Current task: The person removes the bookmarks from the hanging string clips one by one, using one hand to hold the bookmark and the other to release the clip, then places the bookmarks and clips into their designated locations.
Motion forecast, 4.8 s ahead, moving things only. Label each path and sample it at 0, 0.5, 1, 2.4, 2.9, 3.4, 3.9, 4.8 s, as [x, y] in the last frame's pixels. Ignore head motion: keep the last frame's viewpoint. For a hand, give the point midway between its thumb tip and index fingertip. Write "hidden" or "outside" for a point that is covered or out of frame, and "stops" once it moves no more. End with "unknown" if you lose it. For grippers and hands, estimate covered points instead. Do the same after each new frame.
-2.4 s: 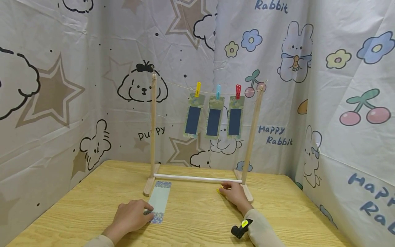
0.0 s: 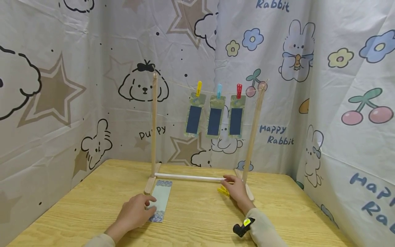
left hand: [158, 202] [159, 201] [160, 200] [165, 186] [169, 168] [170, 161] [173, 155] [177, 151]
right hand: [221, 177] [220, 173] [220, 170] [227, 151] [228, 146] [227, 141] [227, 136] [224, 132]

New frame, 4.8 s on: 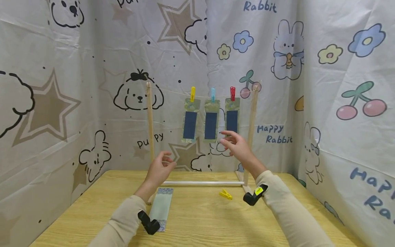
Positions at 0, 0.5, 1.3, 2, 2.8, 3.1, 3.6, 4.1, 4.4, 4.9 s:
left hand: [175, 157] [176, 155] [178, 152] [178, 151] [177, 146] [179, 145] [182, 141] [184, 141] stops
right hand: [220, 135] [219, 133] [217, 130] [214, 129] [212, 122] [211, 121] [208, 117] [205, 113] [202, 110] [197, 99]

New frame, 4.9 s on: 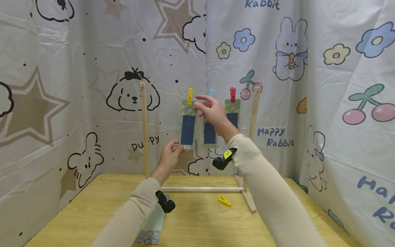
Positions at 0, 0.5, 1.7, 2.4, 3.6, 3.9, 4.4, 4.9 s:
right hand: [195, 101] [193, 94] [191, 89] [191, 90] [196, 91] [197, 90] [199, 86] [199, 86]

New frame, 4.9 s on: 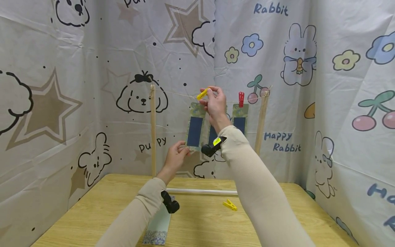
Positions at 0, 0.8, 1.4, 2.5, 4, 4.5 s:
green bookmark with navy center: [195, 128] [195, 130] [194, 131] [192, 133] [185, 139] [181, 141]
yellow clothespin: [202, 94] [201, 100] [201, 105] [203, 110] [206, 120] [206, 124]
left hand: [189, 145] [189, 148] [187, 148] [186, 150] [178, 156] [174, 158]
right hand: [208, 90] [203, 93] [203, 98] [204, 102] [206, 112] [206, 116]

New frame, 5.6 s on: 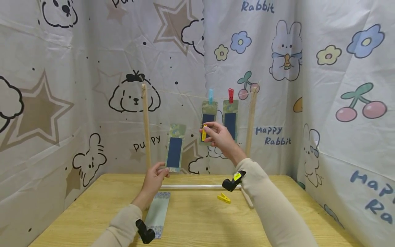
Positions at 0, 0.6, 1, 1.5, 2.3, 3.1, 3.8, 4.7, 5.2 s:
green bookmark with navy center: [175, 148] [174, 153] [173, 158] [171, 165] [171, 175] [164, 186] [161, 201] [157, 212] [157, 213]
yellow clothespin: [204, 134] [204, 141] [206, 144] [211, 150] [222, 168] [230, 182] [235, 185] [233, 189] [232, 189]
left hand: [169, 165] [168, 170] [166, 176] [164, 182] [161, 191] [154, 202] [151, 212] [149, 217] [149, 219]
right hand: [203, 126] [203, 133] [205, 136] [210, 143] [220, 161] [227, 173] [230, 182] [228, 186] [227, 187]

